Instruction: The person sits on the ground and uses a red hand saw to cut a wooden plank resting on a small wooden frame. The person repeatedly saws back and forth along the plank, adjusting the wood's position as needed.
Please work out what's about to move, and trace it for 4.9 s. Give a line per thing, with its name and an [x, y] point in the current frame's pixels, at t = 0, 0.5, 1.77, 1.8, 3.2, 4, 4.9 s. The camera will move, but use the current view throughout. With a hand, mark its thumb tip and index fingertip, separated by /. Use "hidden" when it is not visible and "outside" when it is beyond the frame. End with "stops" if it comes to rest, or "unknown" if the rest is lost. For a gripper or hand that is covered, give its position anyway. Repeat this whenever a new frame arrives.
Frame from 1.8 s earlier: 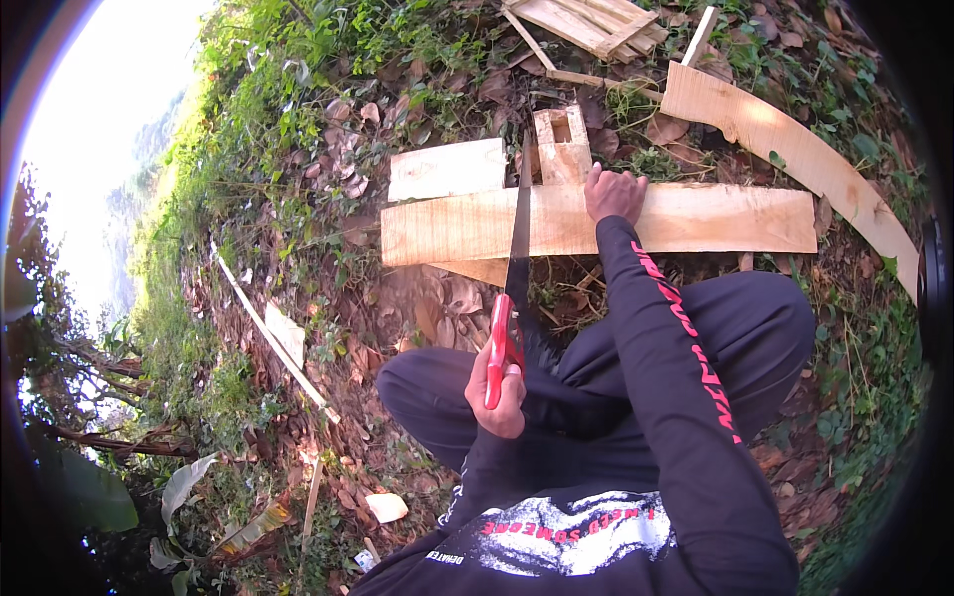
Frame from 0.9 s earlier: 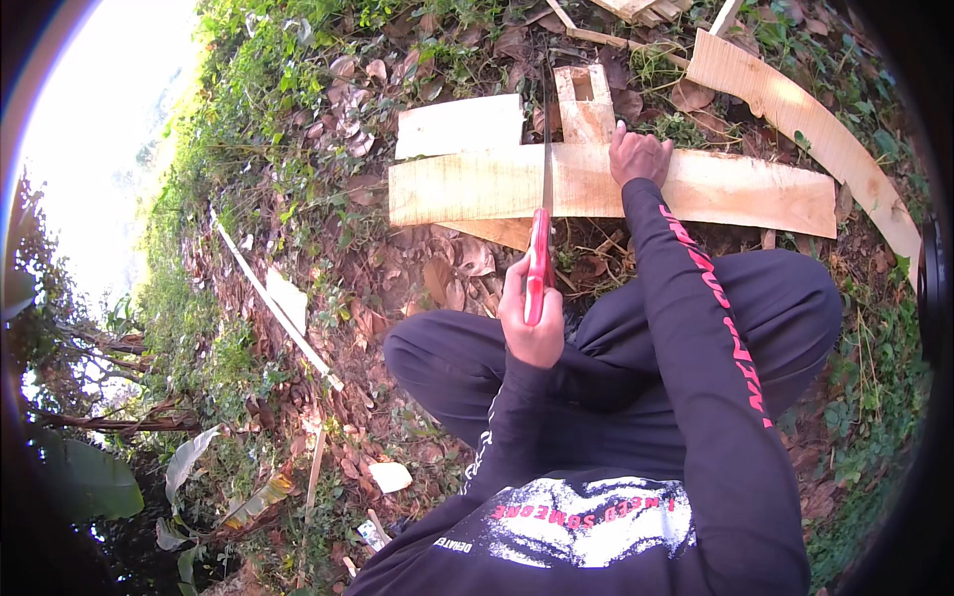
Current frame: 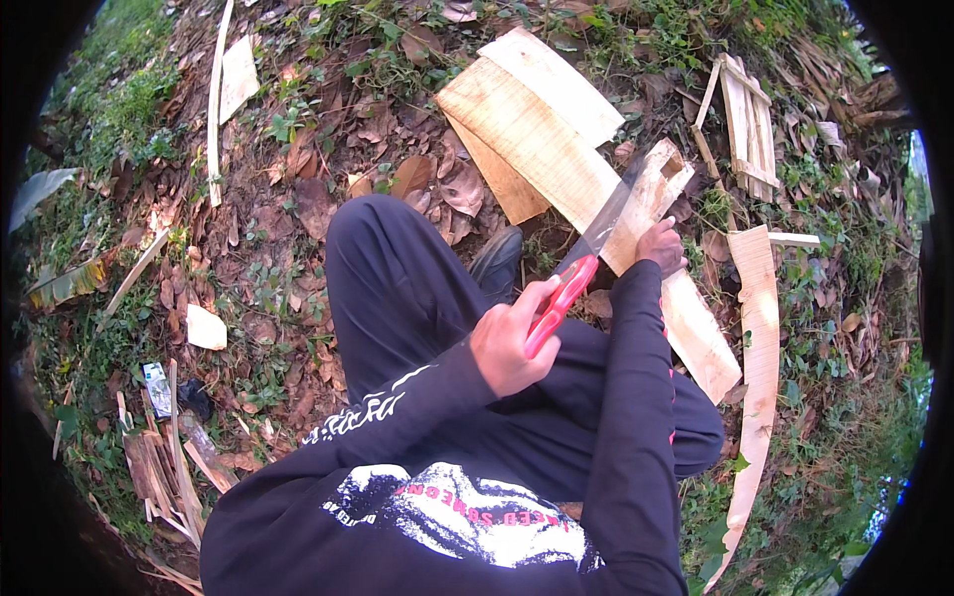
red hand saw: [584, 261] [577, 263] [592, 244] [587, 244] [571, 253] [594, 233] [546, 276]
long wooden plank: [608, 213] [607, 215] [604, 222] [606, 223] [608, 233] stops
left hand: [544, 330]/[553, 279] [529, 331]/[541, 282] [552, 317]/[552, 245] [549, 316]/[550, 253] [526, 306]/[540, 269] [547, 282]/[559, 247] [507, 326]/[517, 290]
right hand: [669, 215]/[658, 239] [666, 214]/[654, 236] [662, 213]/[647, 233] [662, 213]/[647, 233] [659, 210]/[640, 230] stops

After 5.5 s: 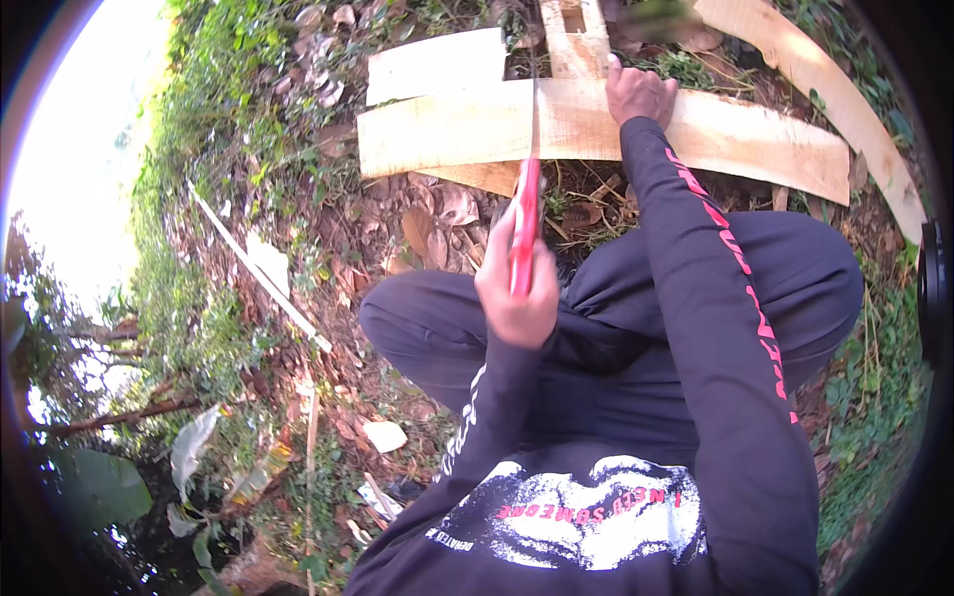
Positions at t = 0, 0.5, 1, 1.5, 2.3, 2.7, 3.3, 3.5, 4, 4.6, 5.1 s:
red hand saw: [532, 167] [525, 140] [535, 184] [516, 255] [519, 260] [516, 271] [532, 134] [521, 253] [505, 239] [532, 192] [526, 263]
left hand: [533, 256]/[518, 218] [569, 232]/[531, 185] [556, 278]/[525, 223] [529, 339]/[511, 280] [517, 346]/[502, 298] [508, 364]/[492, 312] [529, 251]/[513, 212] [515, 341]/[502, 292] [493, 333]/[480, 283] [515, 297]/[503, 257] [528, 348]/[509, 299]
right hand: [609, 58]/[624, 89] [625, 59]/[643, 85] [628, 56]/[649, 84] [626, 56]/[645, 83] [613, 60]/[626, 92] [601, 74]/[615, 83] [606, 58]/[614, 89] [607, 62]/[614, 96] [598, 60]/[606, 92] [608, 60]/[619, 87] [609, 57]/[623, 89]

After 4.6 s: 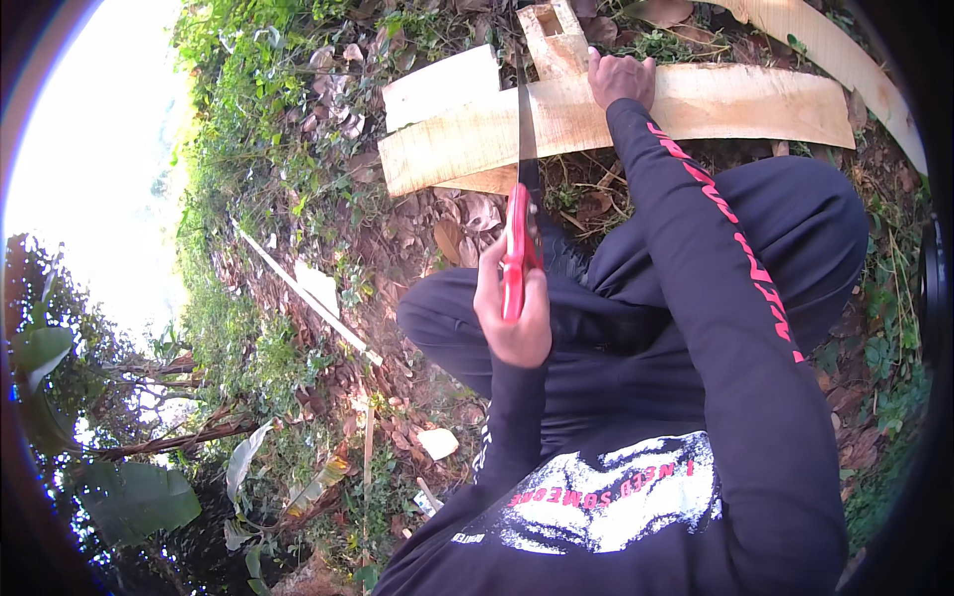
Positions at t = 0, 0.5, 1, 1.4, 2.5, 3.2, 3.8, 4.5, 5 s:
red hand saw: [525, 186] [527, 251] [528, 225] [516, 205] [378, 295] [381, 272] [442, 273] [455, 241] [508, 210]
long wooden plank: [604, 109] [587, 110] [570, 109] [568, 83] [545, 92] [545, 93] [559, 56] [583, 83] [592, 80]
left hand: [524, 284]/[508, 249] [541, 329]/[516, 285] [570, 314]/[531, 265] [564, 297]/[526, 246] [420, 376]/[398, 338] [412, 367]/[403, 309] [481, 350]/[454, 319] [487, 316]/[460, 294] [515, 276]/[498, 250]
right hand: [588, 52]/[607, 76] [590, 50]/[612, 78] [599, 41]/[626, 62] [610, 29]/[635, 54] [632, 86]/[626, 66] [646, 84]/[600, 37] [646, 102]/[657, 42] [664, 106]/[622, 40] [655, 108]/[637, 46]

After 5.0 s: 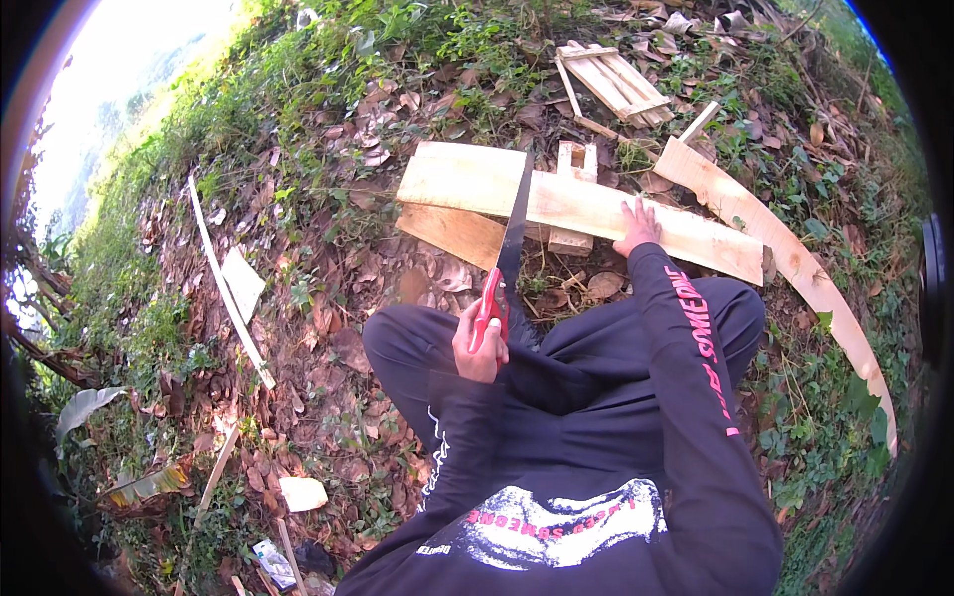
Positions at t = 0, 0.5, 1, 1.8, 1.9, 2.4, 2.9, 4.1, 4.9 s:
red hand saw: [505, 268] [508, 264] [437, 285] [488, 238] [499, 232] [509, 250] stops
long wooden plank: [589, 209] [597, 217] [597, 217] [597, 217] [597, 217] [581, 219] [570, 218] stops
left hand: [491, 321]/[481, 298] [498, 312]/[483, 277] [448, 359]/[410, 320] [489, 307]/[466, 271] [494, 295]/[475, 260] [493, 298]/[487, 275] [496, 300]/[491, 278] [497, 300]/[491, 279] [502, 310]/[487, 280]
right hand: [614, 248]/[620, 201] [575, 253]/[592, 252] [535, 238]/[591, 238] [644, 230]/[654, 213] [688, 190]/[697, 175] [597, 249]/[606, 207] [585, 270]/[596, 217] [574, 270]/[599, 234] [593, 203]/[611, 201]

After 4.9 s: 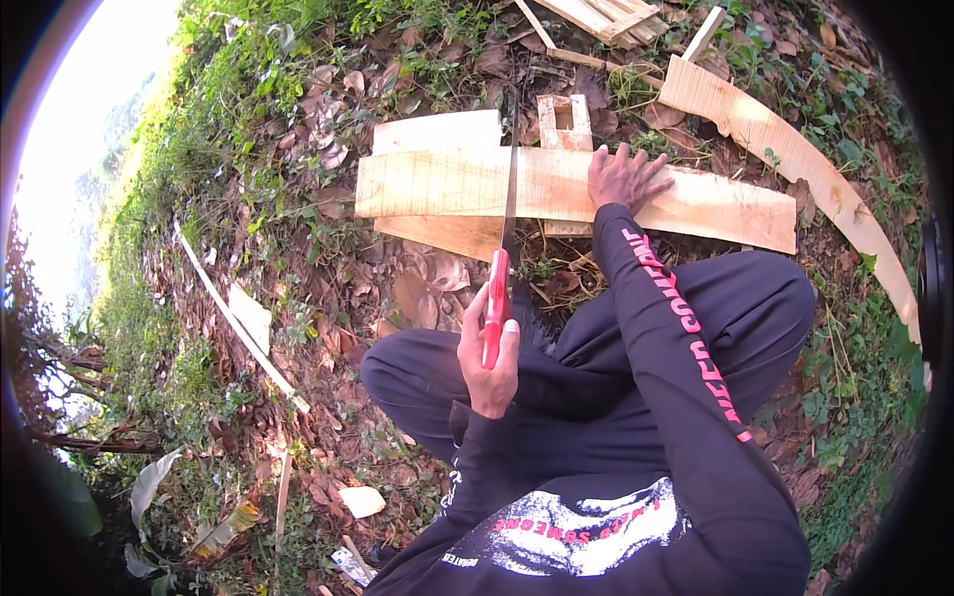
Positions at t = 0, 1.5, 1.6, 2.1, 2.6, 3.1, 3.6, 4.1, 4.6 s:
red hand saw: [504, 250] [516, 212] [513, 239] [508, 274] [507, 283] [520, 254] [510, 189] [519, 203] [517, 235]
left hand: [507, 324]/[483, 289] [517, 299]/[495, 259] [514, 312]/[492, 272] [503, 351]/[485, 303] [499, 369]/[485, 314] [518, 342]/[502, 277] [530, 272]/[512, 217] [525, 282]/[509, 227] [505, 325]/[496, 265]
right hand: [603, 151]/[625, 144] [613, 150]/[631, 154] [613, 150]/[631, 155] [610, 147]/[628, 152] [607, 151]/[624, 155] [614, 146]/[633, 149] [625, 147]/[642, 154] [618, 146]/[636, 152] [616, 151]/[633, 155]

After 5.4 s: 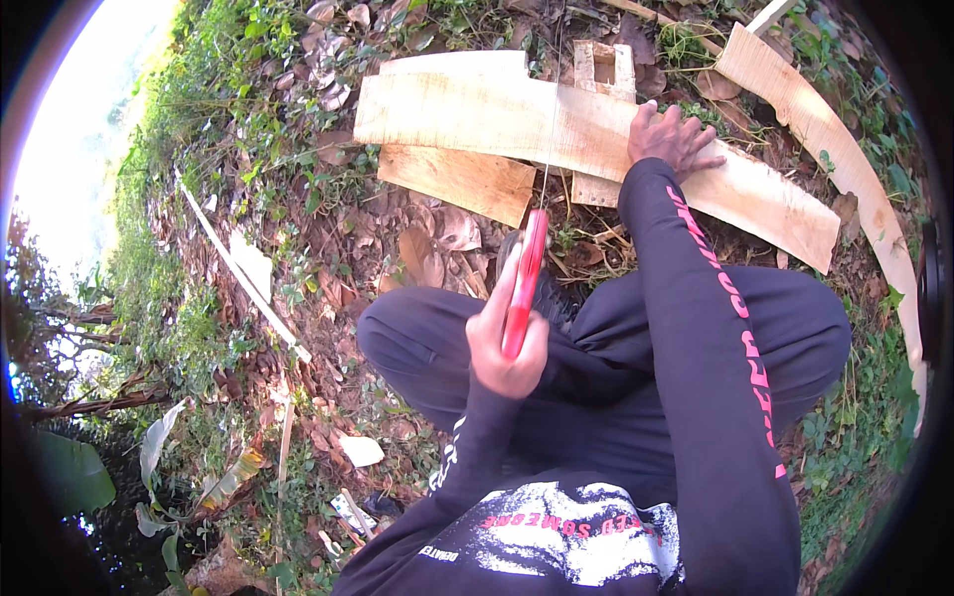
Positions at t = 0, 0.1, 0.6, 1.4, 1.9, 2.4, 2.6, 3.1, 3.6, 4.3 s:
red hand saw: [540, 213] [529, 268] [521, 250] [516, 242] [534, 176] [544, 115] [526, 243] [529, 189] [542, 125] [520, 230]
left hand: [529, 321]/[516, 250] [514, 369]/[500, 298] [499, 352]/[491, 283] [497, 348]/[495, 267] [515, 269]/[510, 212] [523, 209]/[525, 153] [508, 342]/[508, 259] [513, 285]/[504, 212] [523, 233]/[517, 165] [500, 325]/[488, 253]

